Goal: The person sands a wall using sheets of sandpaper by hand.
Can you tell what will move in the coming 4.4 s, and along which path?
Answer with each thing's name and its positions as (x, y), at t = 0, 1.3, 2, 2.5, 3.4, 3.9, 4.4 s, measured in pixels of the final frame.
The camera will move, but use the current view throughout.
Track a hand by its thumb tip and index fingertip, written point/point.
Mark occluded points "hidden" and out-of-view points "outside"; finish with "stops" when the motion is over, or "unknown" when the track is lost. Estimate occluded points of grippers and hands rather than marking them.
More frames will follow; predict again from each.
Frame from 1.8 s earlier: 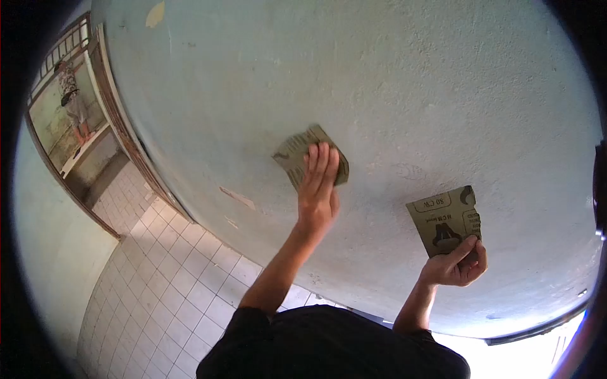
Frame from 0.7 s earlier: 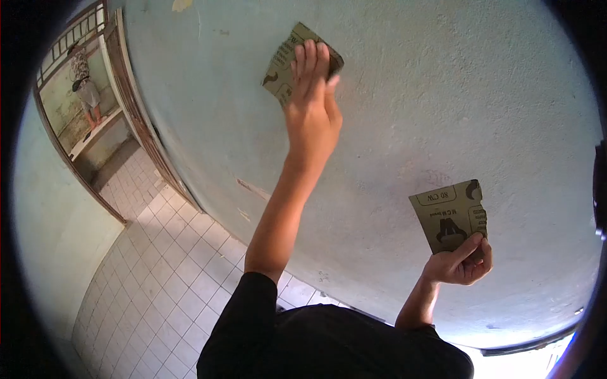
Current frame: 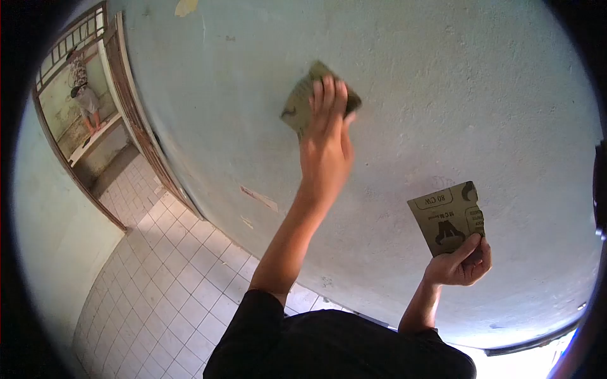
olive green sandpaper sheet: (320, 101) (330, 149) (306, 91) (331, 134) (322, 139) (313, 101) (314, 108)
left hand: (344, 116)/(338, 86) (362, 149)/(346, 120) (348, 98)/(331, 62) (372, 145)/(363, 112) (357, 152)/(342, 116) (352, 113)/(335, 73) (355, 118)/(343, 81)

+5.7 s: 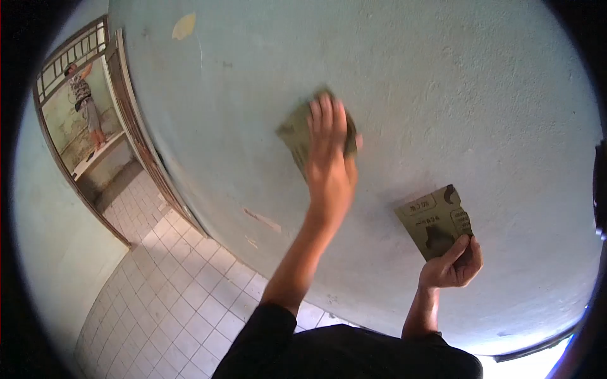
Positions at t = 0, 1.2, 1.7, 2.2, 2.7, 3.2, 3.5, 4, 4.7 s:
olive green sandpaper sheet: (318, 131) (314, 112) (323, 118) (330, 161) (328, 167) (328, 167) (328, 167) (323, 188) (304, 128)
olive green sandpaper sheet: (436, 223) (439, 222) (421, 204) (420, 208) (422, 209) (424, 210) (425, 210) (429, 205) (439, 193)
left hand: (355, 139)/(339, 106) (357, 122)/(341, 86) (358, 122)/(347, 88) (371, 191)/(341, 144) (360, 191)/(342, 149) (360, 190)/(345, 151) (361, 192)/(345, 152) (352, 207)/(337, 174) (337, 152)/(323, 111)
right hand: (465, 243)/(474, 240) (464, 246)/(473, 242) (430, 211)/(448, 212) (390, 230)/(411, 208) (380, 215)/(420, 189) (387, 208)/(425, 191) (393, 208)/(420, 189) (394, 204)/(419, 188) (416, 185)/(441, 174)

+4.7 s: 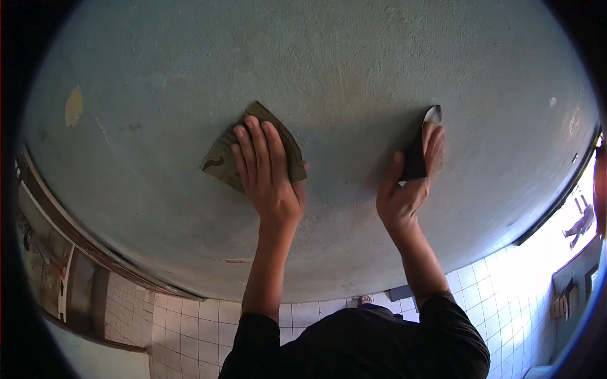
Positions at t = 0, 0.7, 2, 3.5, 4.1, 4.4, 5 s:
olive green sandpaper sheet: (254, 152) (277, 149) (234, 127) (171, 126) (193, 155) (240, 213) (304, 215)
olive green sandpaper sheet: (423, 147) (389, 140) (343, 101) (272, 83) (318, 129) (330, 158) (255, 151)
left hand: (304, 159)/(265, 121) (309, 161)/(312, 121) (259, 134)/(267, 95) (212, 126)/(195, 87) (228, 160)/(213, 127) (270, 215)/(259, 196) (320, 222)/(336, 209)
right hand: (396, 149)/(418, 127) (372, 158)/(360, 135) (334, 127)/(308, 102) (271, 118)/(239, 89) (309, 151)/(288, 130) (319, 176)/(304, 158) (261, 189)/(230, 172)

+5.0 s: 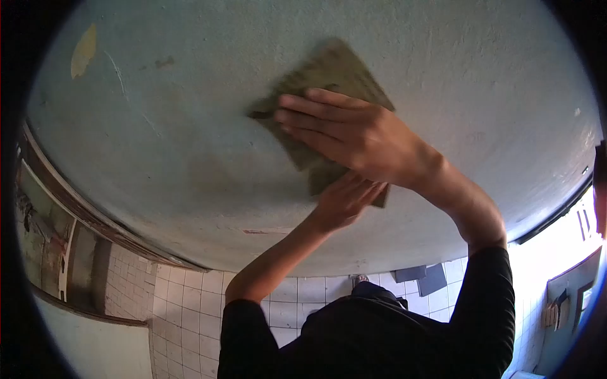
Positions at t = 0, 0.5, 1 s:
olive green sandpaper sheet: (347, 184) (372, 189) (359, 184)
olive green sandpaper sheet: (322, 102) (341, 125) (356, 120)
left hand: (362, 193)/(384, 179) (382, 198)/(399, 181) (370, 192)/(384, 177)
right hand: (323, 148)/(289, 124) (341, 162)/(313, 145) (355, 161)/(328, 140)

